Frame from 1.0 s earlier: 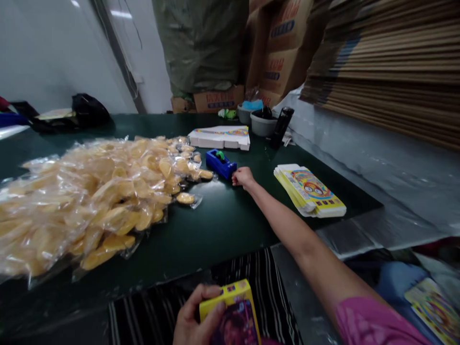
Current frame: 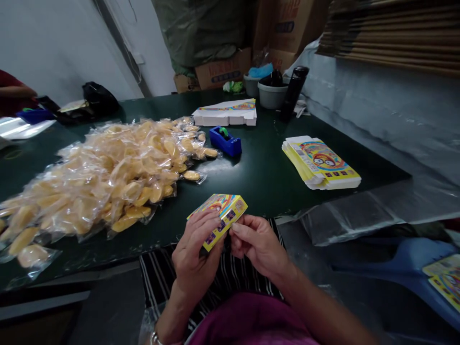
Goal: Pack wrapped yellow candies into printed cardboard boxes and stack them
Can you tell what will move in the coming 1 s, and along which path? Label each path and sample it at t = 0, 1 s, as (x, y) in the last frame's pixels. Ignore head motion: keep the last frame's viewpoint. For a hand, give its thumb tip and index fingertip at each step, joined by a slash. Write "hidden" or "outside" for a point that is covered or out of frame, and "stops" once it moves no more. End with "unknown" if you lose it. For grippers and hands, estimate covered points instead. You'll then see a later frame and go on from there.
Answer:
left hand: (220, 233)/(222, 222) (222, 232)/(208, 218)
right hand: (233, 224)/(234, 234) (221, 217)/(227, 212)

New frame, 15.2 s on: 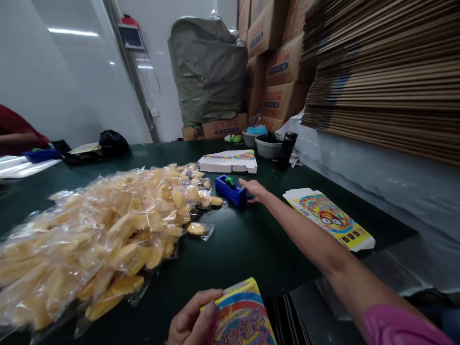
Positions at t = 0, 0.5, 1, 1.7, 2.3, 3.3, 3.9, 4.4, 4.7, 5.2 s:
yellow printed cardboard box: hidden hidden (232, 310) (227, 262) (236, 268) outside (269, 254) (270, 252) (273, 249) (268, 253)
wrapped yellow candies: (197, 229) (197, 229) (197, 229) hidden hidden hidden (202, 229) (215, 215) (223, 236) (237, 240)
right hand: (239, 179)/(240, 184) (240, 182)/(240, 184) (240, 193)/(241, 193) (264, 219)/(264, 228) (263, 288)/(266, 294) (286, 276)/(276, 256) (270, 241)/(260, 235) (291, 280)/(269, 233) (294, 276)/(273, 236) (290, 274)/(272, 239)

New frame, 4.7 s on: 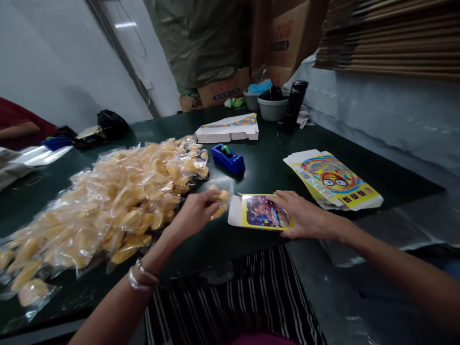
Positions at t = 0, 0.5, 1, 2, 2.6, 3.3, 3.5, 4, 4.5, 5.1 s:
yellow printed cardboard box: (264, 212) (260, 216) (254, 220) (259, 217) (256, 216) (245, 223) (245, 248) (239, 329) outside outside
wrapped yellow candies: (220, 202) (232, 206) hidden hidden hidden hidden hidden hidden hidden hidden
wrapped yellow candies: hidden (201, 171) (201, 171) (199, 169) (226, 214) hidden hidden hidden hidden hidden
left hand: (218, 202)/(223, 198) (234, 219)/(239, 198) (212, 198)/(214, 194) (192, 167)/(186, 166) (229, 200)/(229, 199) (243, 218)/(244, 222) (231, 223)/(231, 224) (217, 311)/(211, 288) (222, 315)/(217, 304) (238, 307)/(233, 310)
right hand: (284, 233)/(266, 201) (280, 233)/(264, 203) (274, 236)/(255, 207) (276, 232)/(260, 205) (273, 233)/(261, 205) (255, 238)/(247, 202) (246, 230)/(237, 197) (250, 308)/(244, 269) (265, 299)/(265, 294) (266, 299)/(264, 303)

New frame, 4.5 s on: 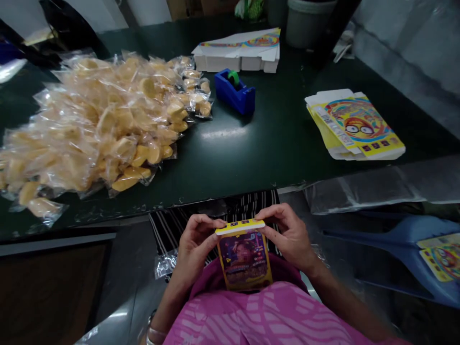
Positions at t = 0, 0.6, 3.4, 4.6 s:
yellow printed cardboard box: (244, 255) (247, 253) (224, 200) (221, 158)
left hand: (220, 232)/(215, 225) (234, 227)/(230, 229) (203, 182)/(205, 183) (218, 169)/(217, 167)
right hand: (258, 223)/(259, 220) (260, 223)/(258, 226) (241, 94)/(241, 98) (232, 162)/(234, 179)

